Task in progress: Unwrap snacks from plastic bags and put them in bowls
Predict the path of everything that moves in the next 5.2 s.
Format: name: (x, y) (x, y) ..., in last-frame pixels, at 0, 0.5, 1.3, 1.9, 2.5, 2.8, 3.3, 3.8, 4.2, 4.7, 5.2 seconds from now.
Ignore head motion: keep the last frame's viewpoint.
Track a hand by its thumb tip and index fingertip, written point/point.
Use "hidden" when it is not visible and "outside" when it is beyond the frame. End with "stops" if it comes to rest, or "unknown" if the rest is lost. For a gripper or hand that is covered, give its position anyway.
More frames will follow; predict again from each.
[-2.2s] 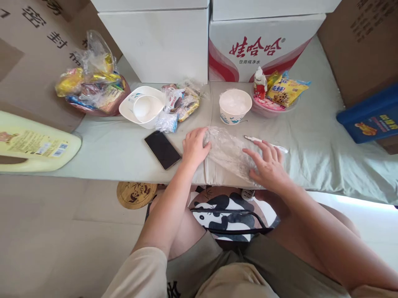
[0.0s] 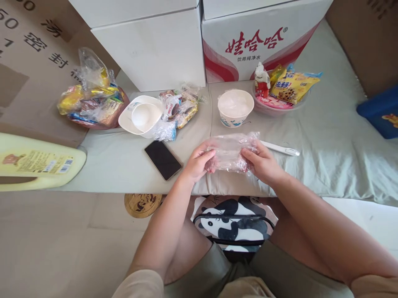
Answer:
clear plastic wrap: (232, 153) (234, 145) (222, 159) (223, 158) (223, 159) (222, 159) (223, 158) (224, 100) hidden hidden hidden
patterned paper cup stuffed with plastic: (236, 108) (236, 108) (236, 108) (236, 108) (236, 108) (236, 108) (236, 108) (236, 108) (237, 105) (254, 118) (237, 115)
left hand: (217, 150)/(218, 149) (208, 151)/(202, 144) (222, 157)/(223, 157) (221, 156)/(222, 155) (220, 156)/(221, 156) (220, 156)/(221, 156) (220, 156)/(221, 156) (221, 110)/(222, 108) (240, 114)/(234, 119) (244, 129)/(243, 124) (224, 100)/(224, 106)
right hand: (240, 149)/(240, 149) (238, 153)/(242, 144) outside outside/(228, 295) unknown

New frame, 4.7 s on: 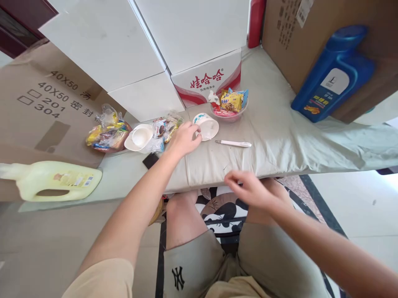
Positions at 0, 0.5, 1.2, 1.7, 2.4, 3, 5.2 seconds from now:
pink bowl of snacks: (229, 106) (228, 105) (273, 87) (254, 62) stops
left hand: (199, 135)/(201, 131) (191, 119)/(192, 122) (192, 142)/(190, 149) (197, 148)/(193, 157) (197, 147)/(193, 151) (220, 130)/(213, 137) unknown
right hand: (226, 181)/(225, 186) (230, 120)/(227, 115) (262, 116)/(266, 111) (248, 99)/(255, 94) (252, 133)/(251, 127) (253, 131)/(251, 127) (141, 153)/(145, 153)

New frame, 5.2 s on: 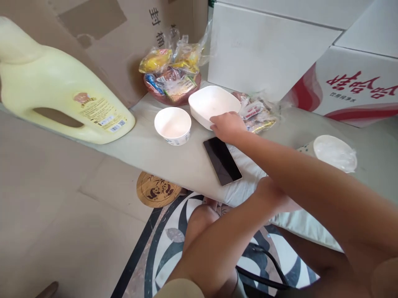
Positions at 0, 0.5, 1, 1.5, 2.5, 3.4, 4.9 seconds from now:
patterned paper cup stuffed with plastic: (330, 156) (330, 156) (330, 156) (308, 137) stops
white rectangular bowl: (213, 106) outside (390, 169) (349, 149) (359, 150) stops
white utility knife: (344, 190) (344, 190) (344, 190) (344, 190) (379, 203) outside outside
small blue snack packet: (237, 128) (237, 128) (237, 128) (237, 128) (273, 132) (349, 179) (342, 190)
clear plastic wrap: (236, 126) (236, 126) (236, 126) (236, 126) (272, 130) (346, 177) (333, 188)
right hand: (214, 125)/(215, 127) outside outside (349, 179)/(355, 164) (363, 206)/(352, 200) (374, 193)/(362, 192) (342, 202)/(346, 186)

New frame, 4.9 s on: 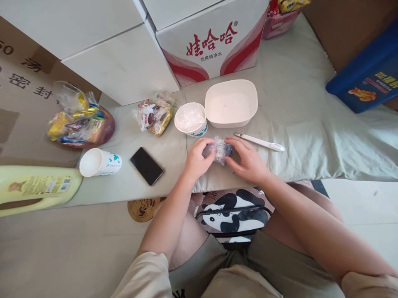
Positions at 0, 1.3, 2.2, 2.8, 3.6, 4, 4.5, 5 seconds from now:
small blue snack packet: (218, 150) (225, 148) (224, 159) (222, 107) stops
clear plastic wrap: (218, 150) (220, 149) (216, 164) (213, 166) (218, 164) (217, 161) (218, 157) (219, 154)
left hand: (216, 151)/(215, 144) (203, 153)/(202, 157) (209, 145)/(205, 149) (202, 145)/(199, 149) (187, 140)/(186, 139) (187, 141)/(183, 133) (189, 145)/(176, 127) (179, 139)/(175, 137)
right hand: (226, 158)/(223, 144) (252, 148)/(250, 152) (234, 165)/(224, 150) (231, 136)/(227, 124) (241, 136)/(244, 129) (240, 138)/(253, 114) (253, 134)/(256, 116) (255, 135)/(255, 126)

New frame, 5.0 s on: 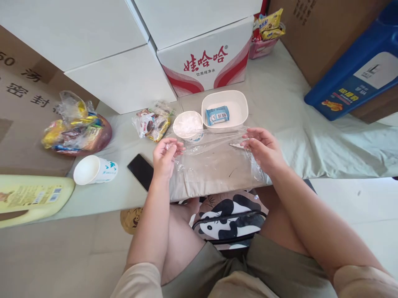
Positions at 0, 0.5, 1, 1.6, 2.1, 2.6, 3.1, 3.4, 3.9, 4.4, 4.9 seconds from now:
clear plastic wrap: (216, 157) (212, 154) (212, 151) (215, 148) (224, 169) (231, 196) (218, 167) (212, 160) (221, 163) (224, 162) (224, 172)
left hand: (178, 144)/(174, 143) (185, 150)/(180, 145) (181, 148)/(179, 145) (180, 147)/(177, 148) (184, 145)/(181, 152) (194, 156)/(203, 157) (203, 149)/(202, 133) (202, 153)/(196, 144) (216, 161)/(214, 153) (215, 158)/(212, 153) (213, 156)/(210, 157)
right hand: (247, 139)/(247, 132) (242, 143)/(241, 134) (242, 145)/(241, 133) (255, 138)/(255, 141) (257, 130)/(244, 147) (217, 184)/(220, 186) (223, 152)/(224, 158) (220, 155)/(222, 159) (228, 151)/(225, 148) (228, 152)/(231, 154) (229, 155)/(231, 157)

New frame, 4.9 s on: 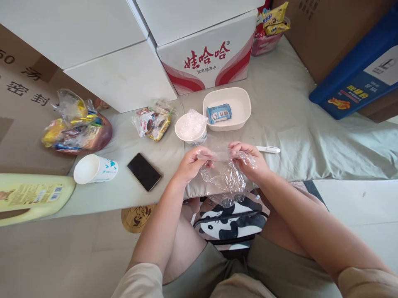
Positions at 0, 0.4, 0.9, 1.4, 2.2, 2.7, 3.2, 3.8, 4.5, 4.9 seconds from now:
clear plastic wrap: (225, 172) (226, 175) (226, 171) (218, 161) (221, 156) (220, 150) (225, 146) (201, 144) hidden hidden
left hand: (214, 156)/(210, 157) (216, 156)/(214, 159) (203, 151)/(209, 158) (210, 159)/(207, 141) (208, 151)/(210, 146) (198, 149)/(198, 157) (227, 157)/(228, 153) (198, 147)/(190, 149) (235, 104)/(238, 101) (186, 117)/(186, 115)
right hand: (230, 155)/(232, 157) (227, 157)/(228, 160) (236, 153)/(235, 153) (227, 153)/(230, 136) (234, 144)/(234, 144) (233, 147)/(237, 145) (227, 156)/(224, 156) (221, 156)/(222, 153) (226, 154)/(224, 153) (224, 151)/(223, 153)

